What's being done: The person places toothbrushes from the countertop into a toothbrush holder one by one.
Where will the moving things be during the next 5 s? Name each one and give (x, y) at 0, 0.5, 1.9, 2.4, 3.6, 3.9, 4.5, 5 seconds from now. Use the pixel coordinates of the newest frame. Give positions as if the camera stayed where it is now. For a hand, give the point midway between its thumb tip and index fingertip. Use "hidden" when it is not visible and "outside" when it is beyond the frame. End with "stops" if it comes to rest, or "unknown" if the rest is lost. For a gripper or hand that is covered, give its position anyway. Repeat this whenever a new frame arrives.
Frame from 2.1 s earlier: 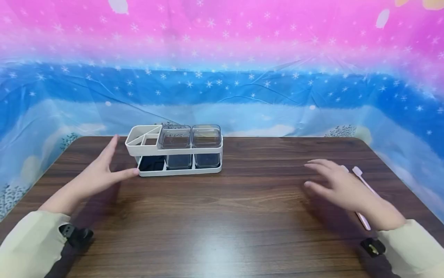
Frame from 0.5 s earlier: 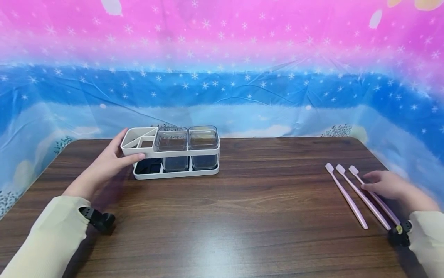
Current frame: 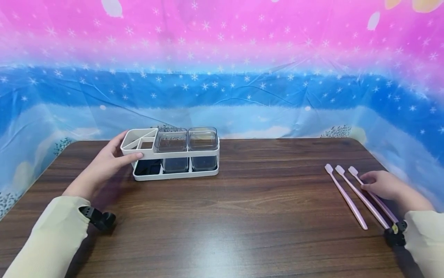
pink toothbrush: hidden (375, 191) (272, 114) (219, 89) (153, 132) (153, 140) stops

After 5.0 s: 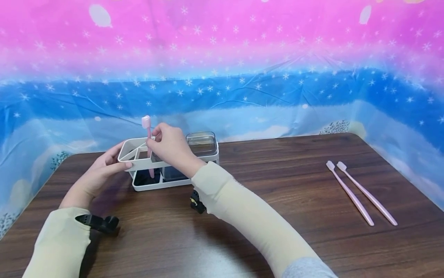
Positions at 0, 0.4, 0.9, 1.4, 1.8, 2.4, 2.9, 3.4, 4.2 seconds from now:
right hand: (150, 139) (172, 129) (257, 129) (326, 143) (345, 153) (340, 170) (340, 176) stops

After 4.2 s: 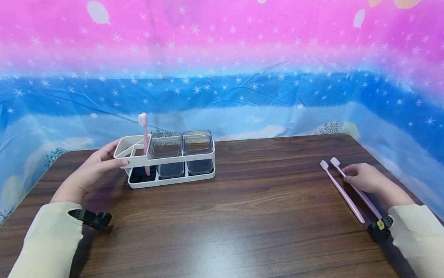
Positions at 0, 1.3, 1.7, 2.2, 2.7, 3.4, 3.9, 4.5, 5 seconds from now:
pink toothbrush: (358, 190) (343, 163) (328, 157) (297, 146) (274, 138) (243, 132) (223, 127) (190, 128) (170, 122)
right hand: (334, 173) (320, 147) (307, 142) (278, 134) (257, 126) (228, 120) (207, 117) (176, 118) (158, 113)

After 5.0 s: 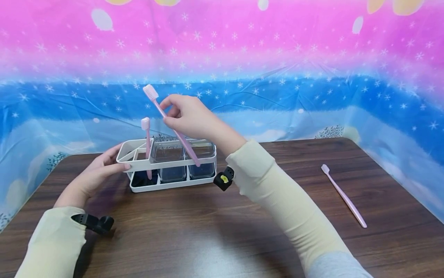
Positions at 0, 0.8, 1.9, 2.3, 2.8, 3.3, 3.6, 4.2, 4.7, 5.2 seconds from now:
pink toothbrush: (173, 126) (147, 117) (138, 145) (140, 154) (140, 156) (136, 157) stops
right hand: (160, 117) (142, 104) (133, 140) (134, 147) (133, 150) (129, 152) (128, 153) (144, 135) (212, 121) (277, 122)

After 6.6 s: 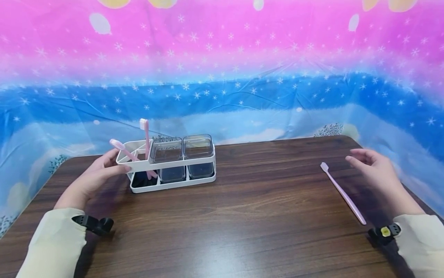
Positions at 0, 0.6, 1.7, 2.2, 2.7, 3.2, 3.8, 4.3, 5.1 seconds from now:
pink toothbrush: (343, 194) (343, 194) (344, 194) (344, 194) (340, 187) (333, 172) (301, 149) (268, 137) (222, 129)
right hand: (338, 154) (327, 167) (324, 180) (325, 181) (322, 175) (318, 160) (288, 138) (258, 128) (213, 120)

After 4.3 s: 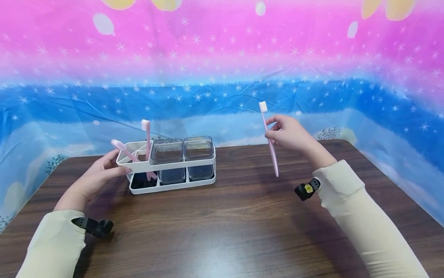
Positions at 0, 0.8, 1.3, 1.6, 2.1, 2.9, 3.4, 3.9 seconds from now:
pink toothbrush: (270, 140) (225, 131) (197, 127) (180, 122) (154, 120) (142, 139) (144, 151) (145, 154)
right hand: (258, 130) (215, 121) (190, 118) (176, 114) (153, 112) (138, 132) (141, 147) (142, 152)

